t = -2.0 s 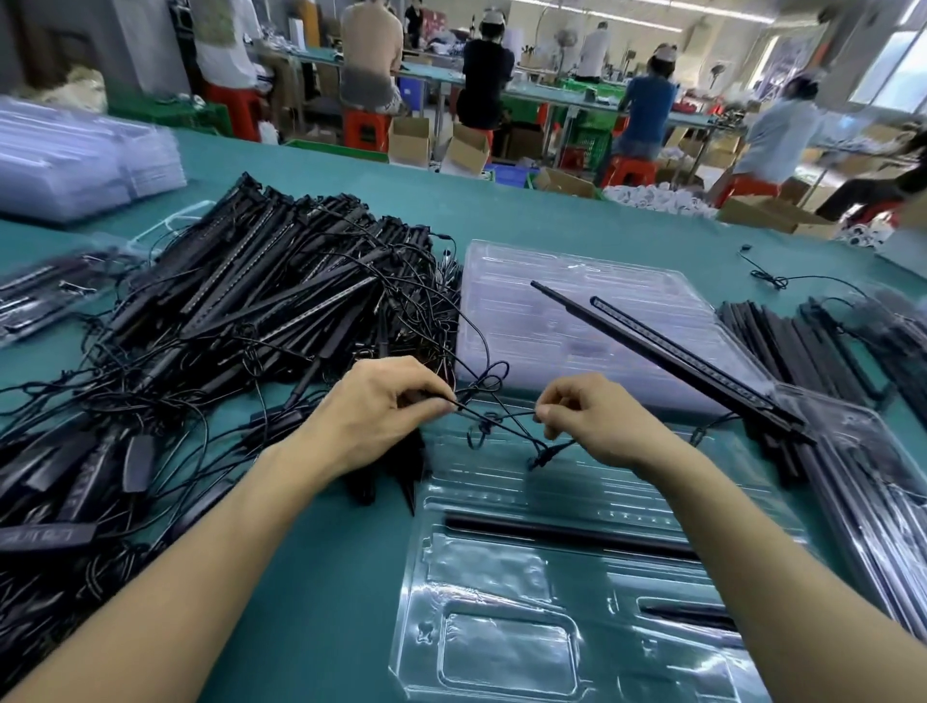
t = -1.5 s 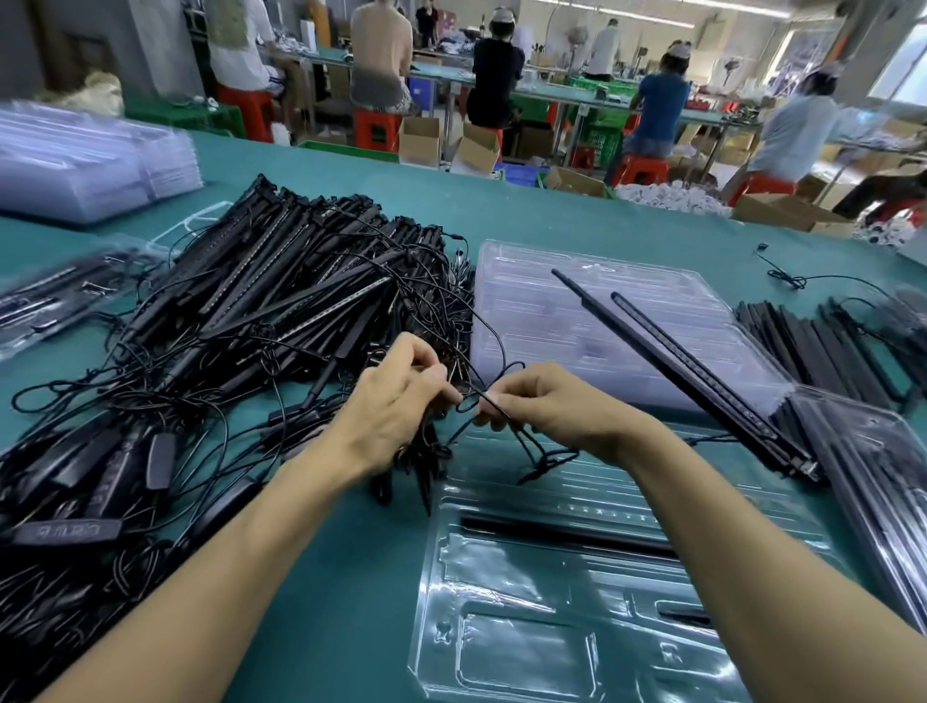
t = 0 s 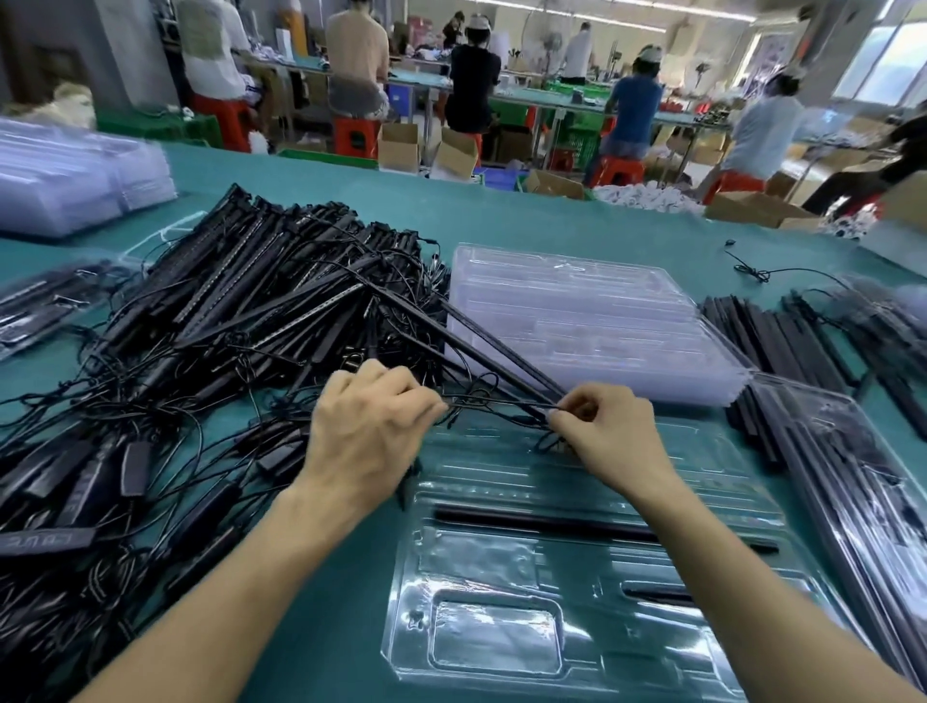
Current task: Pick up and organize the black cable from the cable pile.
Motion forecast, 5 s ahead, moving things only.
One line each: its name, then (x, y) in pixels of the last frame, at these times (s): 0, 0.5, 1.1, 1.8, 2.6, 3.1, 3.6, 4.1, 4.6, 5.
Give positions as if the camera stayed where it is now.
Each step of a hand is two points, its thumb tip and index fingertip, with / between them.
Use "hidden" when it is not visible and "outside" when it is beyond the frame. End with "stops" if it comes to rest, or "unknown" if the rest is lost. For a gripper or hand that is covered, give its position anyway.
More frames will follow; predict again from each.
folded black LED light bars: (478, 345) (455, 353) (430, 344) (446, 350) (439, 377) (392, 419) (381, 498) (191, 284) (589, 297) (842, 338)
black cable with inline controller: (492, 406) (484, 411) (499, 426) (481, 440) (497, 411) (487, 370) (498, 347) (513, 366) (455, 372) (539, 360)
tangled bunch of black cables with controllers: (311, 442) (294, 451) (286, 453) (286, 453) (286, 453) (286, 453) (286, 453) (286, 453) (286, 453) (348, 437)
left hand: (437, 406)/(426, 411) (393, 413)/(389, 410) (502, 399)/(458, 390) (456, 386)/(433, 372) (458, 412)/(423, 378) (373, 448)/(350, 385) (339, 630)/(358, 490) (272, 427)/(230, 449) (452, 419)/(447, 353) (391, 382)/(372, 349)
right hand: (550, 414)/(555, 424) (542, 426)/(534, 415) (511, 427)/(490, 405) (483, 444)/(509, 440) (509, 392)/(523, 400) (496, 333)/(508, 348) (509, 322)/(515, 329) (530, 355)/(529, 340) (520, 306)/(503, 333) (777, 323)/(793, 344)

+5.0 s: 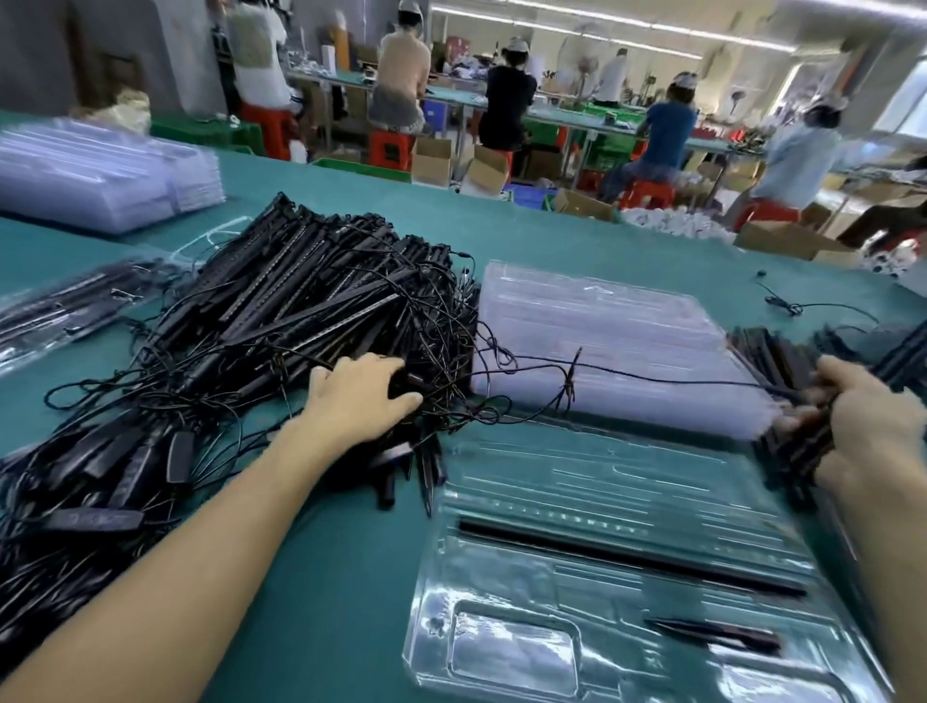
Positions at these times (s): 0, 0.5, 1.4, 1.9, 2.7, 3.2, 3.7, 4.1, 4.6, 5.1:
folded black LED light bars: (884, 380) (515, 273) (393, 300) (463, 229) (535, 210) (546, 249) (715, 195) (456, 308) (374, 337) (401, 196)
black cable with inline controller: (568, 380) (500, 398) (501, 384) (492, 372) (486, 325) (496, 347) (555, 320) (515, 441) (472, 472) (458, 373)
tangled bunch of black cables with controllers: (380, 442) (392, 446) (368, 439) (371, 405) (394, 431) (391, 433) (390, 436) (385, 444) stops
left hand: (422, 392)/(404, 358) (435, 439)/(418, 403) (400, 431)/(389, 396) (390, 395)/(353, 382) (457, 423)/(438, 427) (476, 469)/(450, 476) (407, 466)/(381, 423) (383, 462)/(339, 462) unknown
right hand: (814, 359)/(831, 382) (513, 360)/(504, 348) (431, 372)/(435, 366) (461, 316)/(468, 316) (483, 254)/(495, 259) (495, 278)/(515, 284) (640, 196)/(627, 207) (434, 374)/(441, 368) (411, 441)/(397, 424) (437, 283)/(440, 304)

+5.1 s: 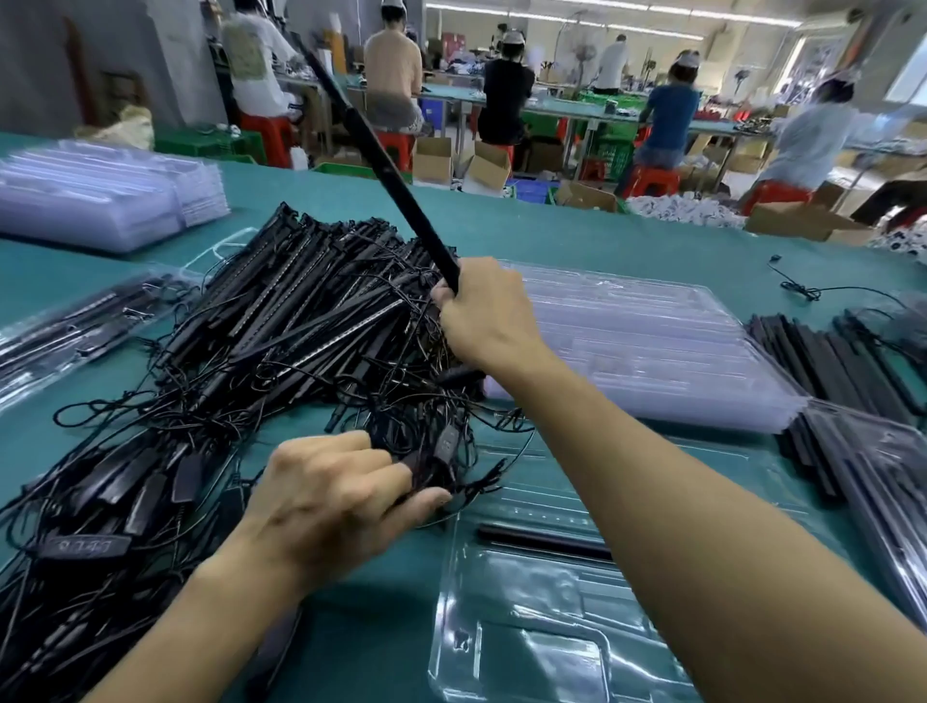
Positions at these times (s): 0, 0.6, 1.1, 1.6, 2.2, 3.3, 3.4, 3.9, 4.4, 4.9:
folded black LED light bars: (406, 203) (516, 265) (419, 280) (439, 266) (861, 168) outside outside (921, 240) (867, 291) outside
black cable with inline controller: (471, 380) (542, 429) (452, 482) (478, 448) (642, 271) (823, 341) (807, 352) (702, 450) (695, 473) (794, 478)
tangled bunch of black cables with controllers: (406, 464) (384, 481) (363, 477) (385, 502) (389, 480) (368, 465) (365, 465) (310, 450) (330, 449) (367, 441)
left hand: (447, 476)/(378, 506) (402, 474)/(322, 480) (411, 370)/(415, 390) (481, 428)/(437, 334) (426, 544)/(424, 464) (431, 457)/(402, 470) (442, 480)/(405, 486) (281, 394)/(279, 426) (427, 383)/(408, 331) (448, 382)/(428, 382)
right hand: (446, 290)/(449, 311) (509, 350)/(510, 351) (375, 365)/(402, 372) (436, 346)/(446, 346) (758, 169)/(769, 183) (920, 204)/(908, 224) (901, 217)/(892, 239) (802, 281)/(788, 305) (801, 274)/(793, 293) (897, 247)/(900, 275)

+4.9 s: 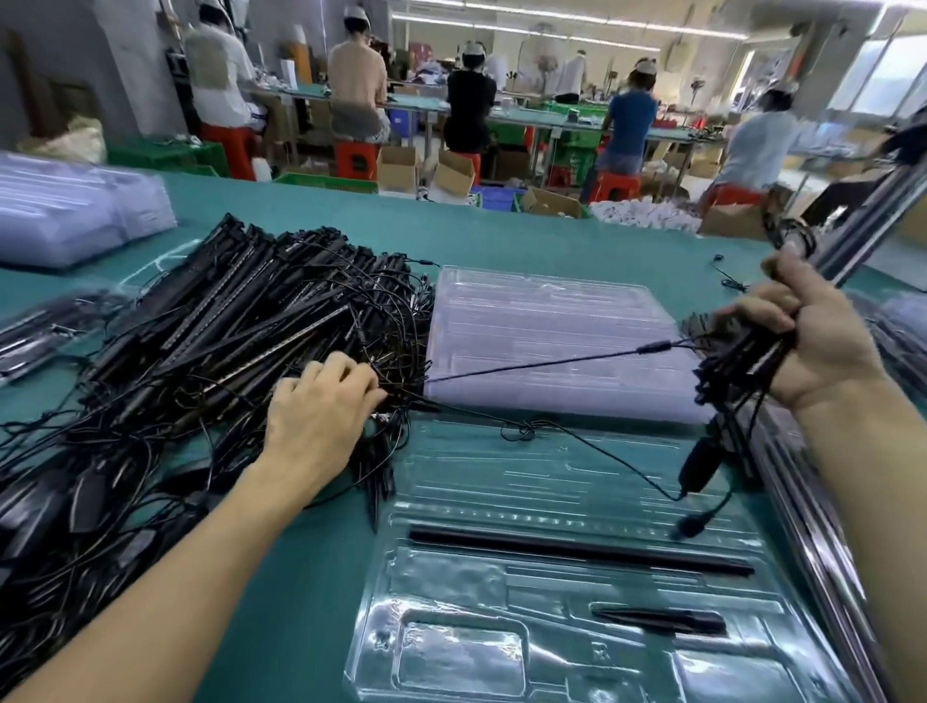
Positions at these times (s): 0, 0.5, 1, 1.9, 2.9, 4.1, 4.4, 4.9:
folded black LED light bars: (826, 268) (525, 263) (659, 243) (559, 244) (678, 256) (651, 383) (691, 351) (673, 360)
black cable with inline controller: (700, 464) (597, 500) (614, 476) (609, 498) (529, 465) (521, 482) (521, 482) (525, 463)
tangled bunch of black cables with controllers: (297, 449) (276, 468) (286, 466) (268, 446) (251, 469) (262, 475) (262, 472) (274, 471)
left hand: (380, 387)/(363, 389) (508, 328)/(491, 322) (391, 462)/(384, 436) (357, 328)/(332, 374) (291, 408)/(265, 397) (340, 430)/(328, 459) (339, 424)/(336, 445) (534, 450)/(494, 431)
right hand: (774, 245)/(778, 271) (494, 354)/(494, 347) (610, 260)/(618, 277) (537, 315)/(533, 336) (649, 279)/(648, 288) (621, 395)/(644, 370) (651, 357)/(682, 343) (650, 347)/(667, 341)

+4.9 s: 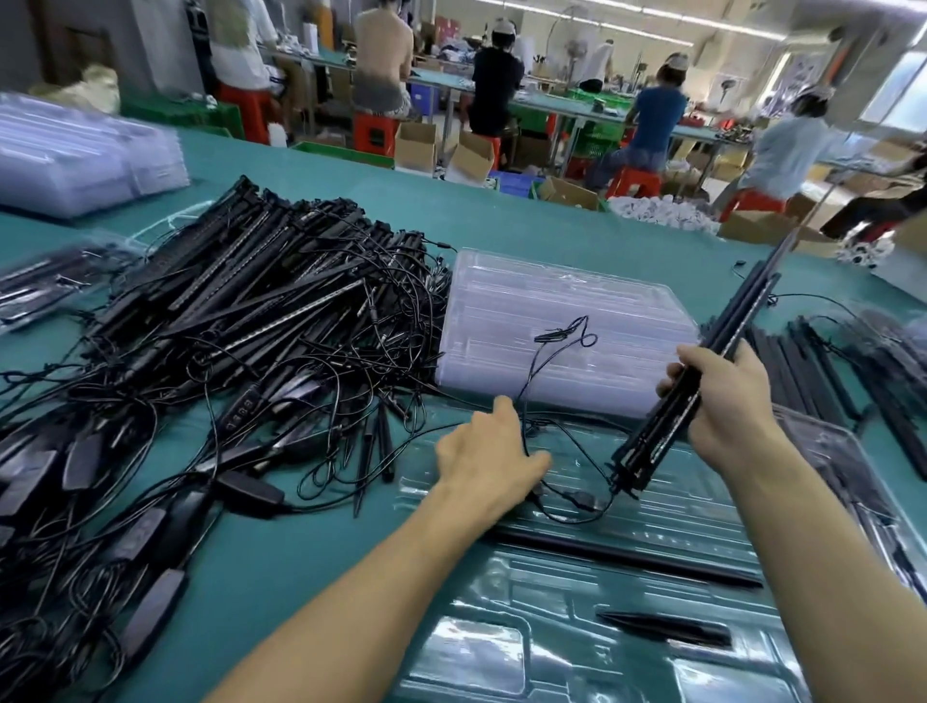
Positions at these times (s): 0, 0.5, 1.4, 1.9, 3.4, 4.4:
folded black LED light bars: (705, 362) (651, 417) (647, 464) stops
black cable with inline controller: (536, 457) (627, 331) (577, 401) (749, 383) (630, 380) (537, 367)
tangled bunch of black cables with controllers: (282, 442) (282, 442) (282, 442) (282, 442) (295, 451) (302, 463)
left hand: (547, 444)/(506, 421) (608, 307)/(643, 260) (588, 336)/(578, 245) (430, 417)/(418, 440) (403, 430)/(382, 358) (357, 419)/(302, 426)
right hand: (676, 347)/(696, 343) (627, 407)/(666, 351) (512, 410)/(501, 415) (744, 341)/(678, 395) (691, 311)/(679, 371) (359, 347)/(371, 350)

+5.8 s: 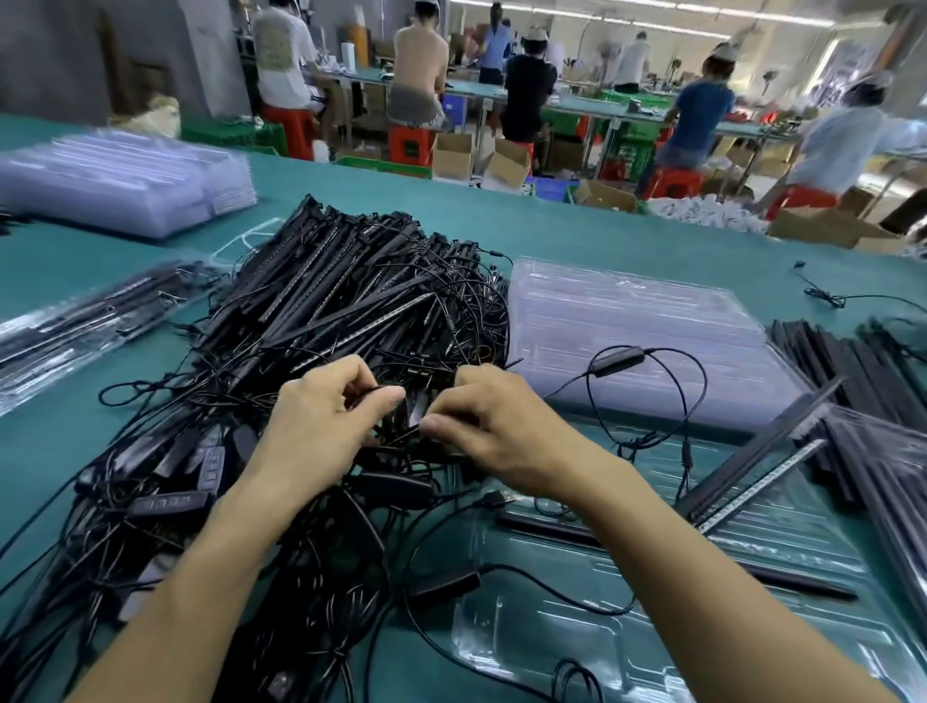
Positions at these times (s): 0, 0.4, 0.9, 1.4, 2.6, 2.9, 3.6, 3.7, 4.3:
black cable with inline controller: (620, 365) (639, 370) (630, 367) (612, 365) (615, 363) (605, 362) (567, 313) (568, 312) (576, 363)
tangled bunch of black cables with controllers: (384, 464) (390, 470) (392, 467) (386, 467) (394, 472) (369, 471) (376, 480) (384, 487) (395, 494)
left hand: (398, 387)/(366, 406) (384, 403)/(353, 425) (413, 370)/(403, 400) (409, 384)/(401, 417) (422, 366)/(397, 391) (388, 386)/(368, 407) (428, 442)/(417, 444) (422, 409)/(427, 439) (446, 412)/(442, 424)
right hand: (421, 419)/(426, 425) (437, 378)/(441, 394) (456, 380)/(447, 394) (454, 420)/(460, 430) (417, 428)/(413, 410) (429, 423)/(422, 414) (525, 261)/(528, 267) (526, 269)/(529, 275) (476, 320)/(484, 321)

